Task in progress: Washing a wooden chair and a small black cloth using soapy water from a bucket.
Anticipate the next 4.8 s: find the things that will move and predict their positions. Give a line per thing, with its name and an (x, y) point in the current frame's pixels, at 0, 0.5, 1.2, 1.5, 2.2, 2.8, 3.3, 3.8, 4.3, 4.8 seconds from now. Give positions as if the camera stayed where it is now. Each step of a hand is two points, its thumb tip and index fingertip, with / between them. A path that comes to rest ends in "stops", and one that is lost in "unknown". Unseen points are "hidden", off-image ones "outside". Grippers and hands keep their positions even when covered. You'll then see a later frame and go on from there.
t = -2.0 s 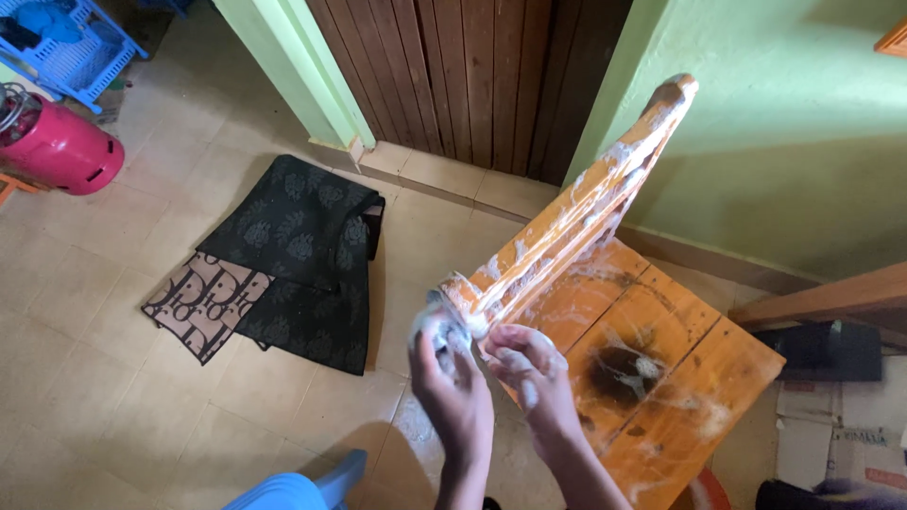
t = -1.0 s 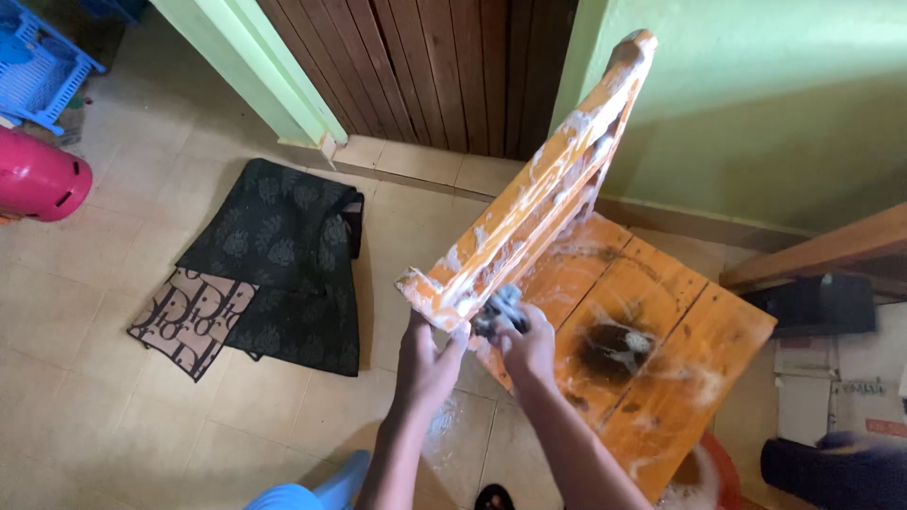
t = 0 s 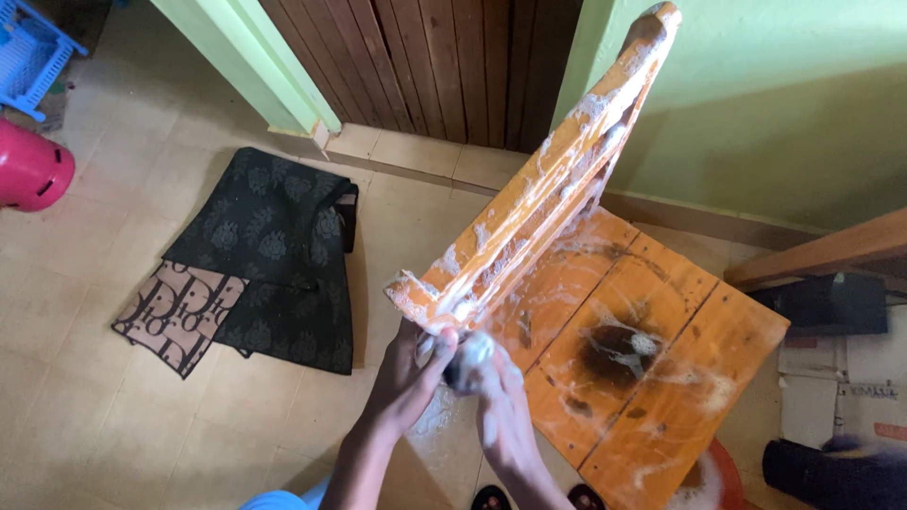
small black cloth: (469, 361) (487, 301) (440, 350) (449, 360) (482, 346) (491, 336) (491, 328) (488, 331) stops
left hand: (455, 333)/(451, 301) (430, 308)/(434, 284) (448, 341)/(428, 330) (469, 350)/(448, 355) (473, 357)/(459, 333) (463, 375)/(457, 343) (415, 311)/(424, 300) (414, 305)/(422, 292) (437, 309)/(449, 298) (436, 311)/(427, 299)
right hand: (478, 367)/(470, 333) (466, 313)/(457, 293) (495, 360)/(487, 345) (472, 352)/(472, 337) (498, 320)/(505, 293) (498, 337)/(491, 324) (489, 336)/(482, 335) (525, 340)/(518, 330) (485, 338)/(486, 317) (496, 341)/(487, 327)

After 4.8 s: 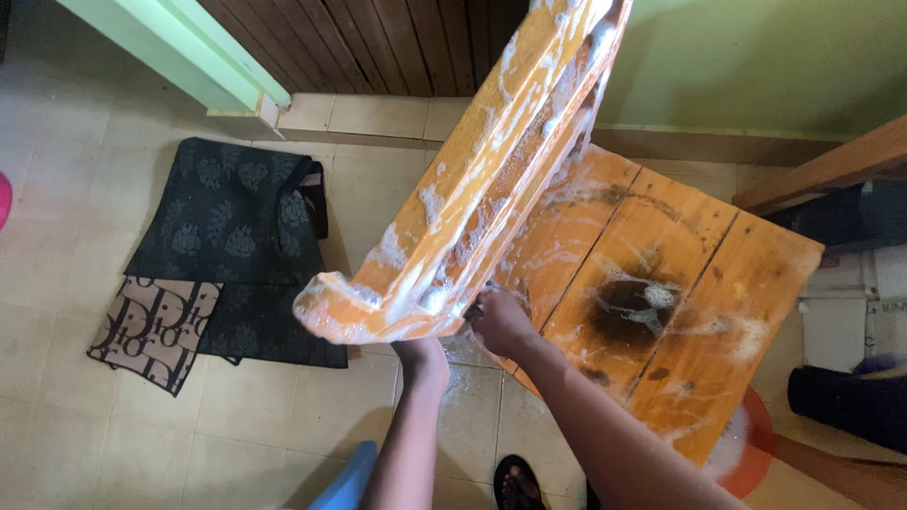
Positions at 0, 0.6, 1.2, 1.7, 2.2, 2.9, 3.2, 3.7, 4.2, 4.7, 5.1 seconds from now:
small black cloth: (469, 320) (466, 336) (445, 330) (432, 332) (378, 380) (431, 334) (426, 333) (414, 342) (368, 335) (235, 289) (263, 314)
left hand: (405, 300)/(396, 286) (426, 324)/(434, 320) (434, 325)/(434, 325) (420, 324)/(416, 316) (366, 351)/(384, 362) (421, 324)/(427, 320) (420, 330)/(420, 316) (402, 319)/(409, 316) (346, 336)/(356, 312) (286, 318)/(270, 280) (376, 316)/(360, 316)
right hand: (478, 324)/(467, 309) (465, 355)/(460, 349) (510, 348)/(493, 346) (501, 372)/(487, 372) (525, 377)/(512, 375) (527, 370)/(515, 360) (520, 377)/(510, 368) (532, 393)/(520, 390) (544, 419)/(533, 409) (611, 483)/(577, 457) (687, 483)/(637, 447)

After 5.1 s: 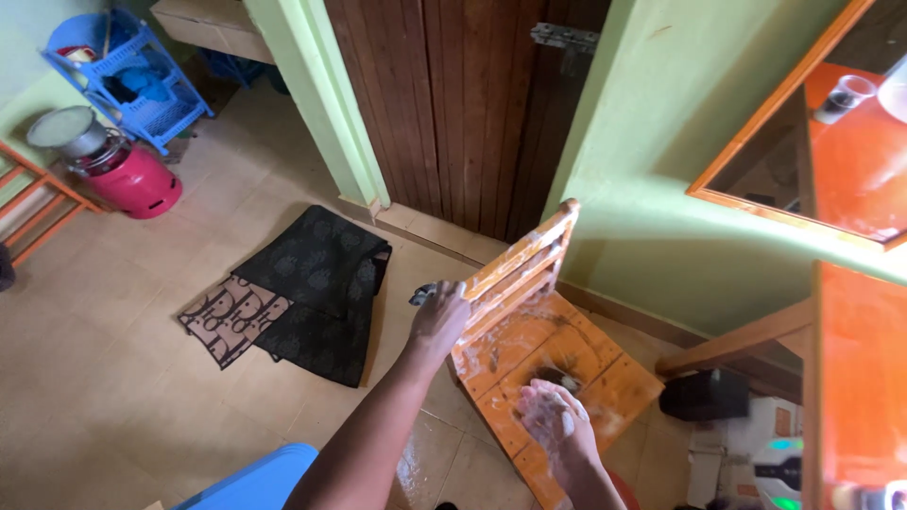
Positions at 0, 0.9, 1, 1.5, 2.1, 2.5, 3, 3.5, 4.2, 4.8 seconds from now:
small black cloth: (425, 295) (606, 398) (617, 406) (668, 442) (747, 471) (793, 494) (745, 497) outside outside outside
left hand: (462, 308)/(455, 307) (602, 408)/(596, 370) (611, 414)/(598, 380) (689, 463)/(684, 426) (719, 447)/(722, 429) outside/(806, 459) (732, 499)/(730, 461) (659, 497)/(653, 470) outside outside
right hand: (548, 393)/(537, 384) (659, 383)/(612, 376) (652, 389)/(610, 389) (692, 419)/(665, 407) (781, 467)/(744, 438) (823, 466)/(770, 449) (765, 507)/(742, 468) outside outside outside

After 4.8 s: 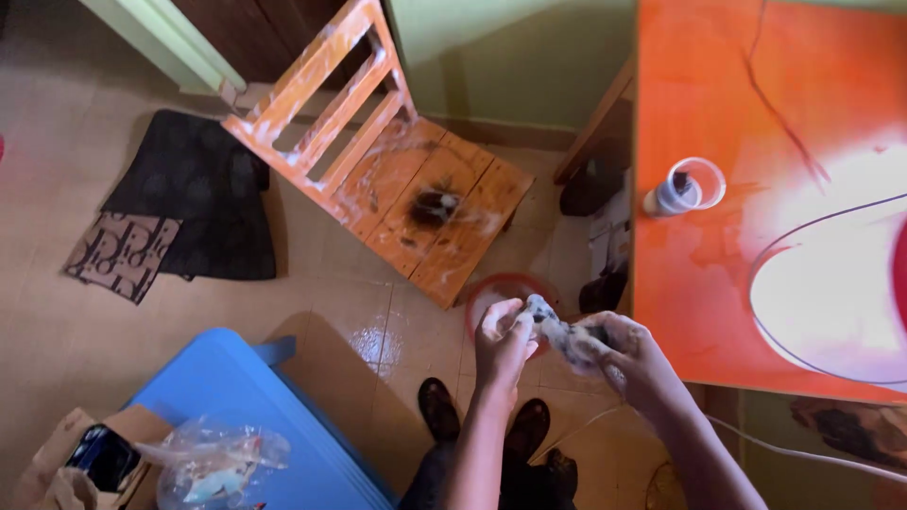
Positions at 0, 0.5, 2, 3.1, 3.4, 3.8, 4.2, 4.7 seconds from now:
small black cloth: (563, 336) (531, 338) (501, 308) (509, 309) (498, 318) (502, 330) (506, 341) (508, 337)
left hand: (527, 316)/(521, 301) (489, 332)/(492, 323) (490, 313)/(486, 312) (503, 313)/(501, 314) (497, 312)/(502, 316) (494, 330)/(497, 333) (504, 349)/(502, 344) (494, 343)/(490, 335)
right hand: (577, 343)/(568, 338) (537, 343)/(534, 336) (511, 315)/(516, 319) (510, 310)/(510, 315) (501, 311)/(499, 318) (506, 324)/(508, 325) (505, 324)/(501, 337) (523, 324)/(518, 328)

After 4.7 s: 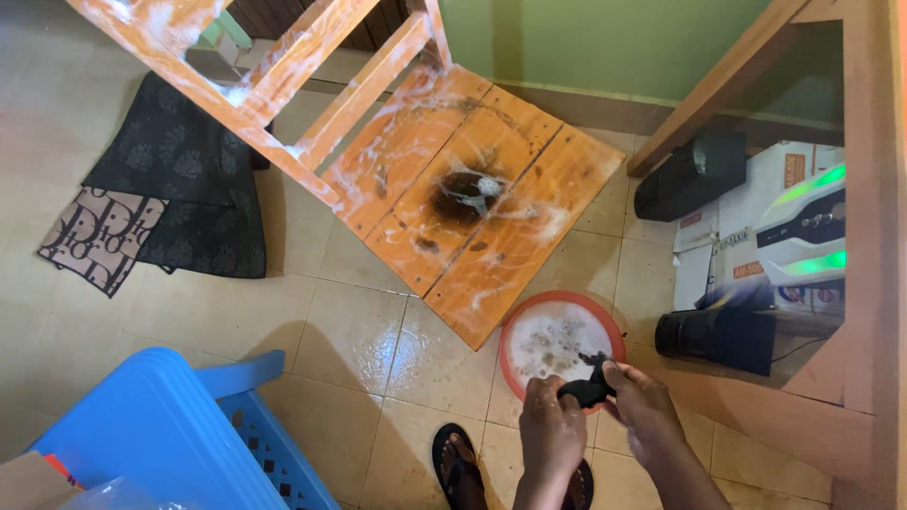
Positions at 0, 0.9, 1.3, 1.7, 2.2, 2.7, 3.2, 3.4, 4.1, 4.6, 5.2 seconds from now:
small black cloth: (587, 387) (598, 364) (610, 365) (607, 383) (626, 376) (629, 360) (589, 298) (558, 283) (281, 44) outside outside
left hand: (566, 397)/(560, 383) (604, 376)/(603, 386) (600, 386)/(617, 383) (587, 409)/(611, 365) (604, 374)/(602, 363) (596, 375)/(600, 345) (587, 322)/(564, 286) (554, 305)/(532, 286) outside/(202, 21) outside outside
right hand: (609, 366)/(598, 371) (614, 379)/(615, 353) (614, 374)/(616, 358) (605, 377)/(594, 362) (637, 344)/(631, 396) (644, 327)/(625, 365) (612, 311)/(617, 298) (603, 280)/(584, 299) (425, 44)/(399, 88) outside outside

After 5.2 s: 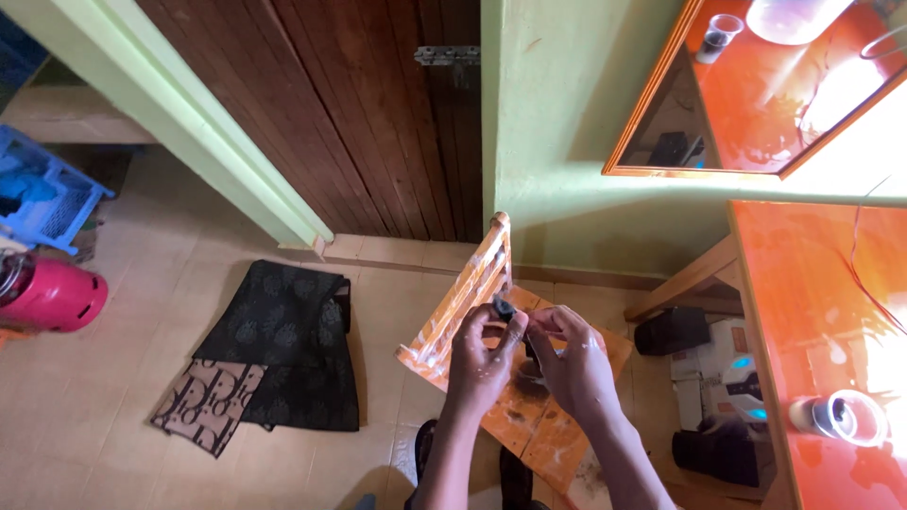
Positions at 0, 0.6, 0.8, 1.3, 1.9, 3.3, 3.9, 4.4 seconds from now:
small black cloth: (513, 320) (492, 300) (491, 292) (489, 294) (471, 291) (477, 269) (483, 276) (481, 280)
left hand: (523, 317)/(515, 319) (488, 292)/(481, 297) (486, 294)/(479, 292) (490, 294)/(484, 297) (475, 276)/(475, 286) (473, 237)/(482, 250) (472, 221)/(477, 225) (460, 227)/(460, 238)
right hand: (528, 329)/(534, 324) (512, 298)/(510, 299) (475, 308)/(491, 295) (503, 297)/(509, 296) (476, 296)/(479, 288) (500, 255)/(487, 256) (492, 259)/(482, 265) (499, 269)/(503, 288)

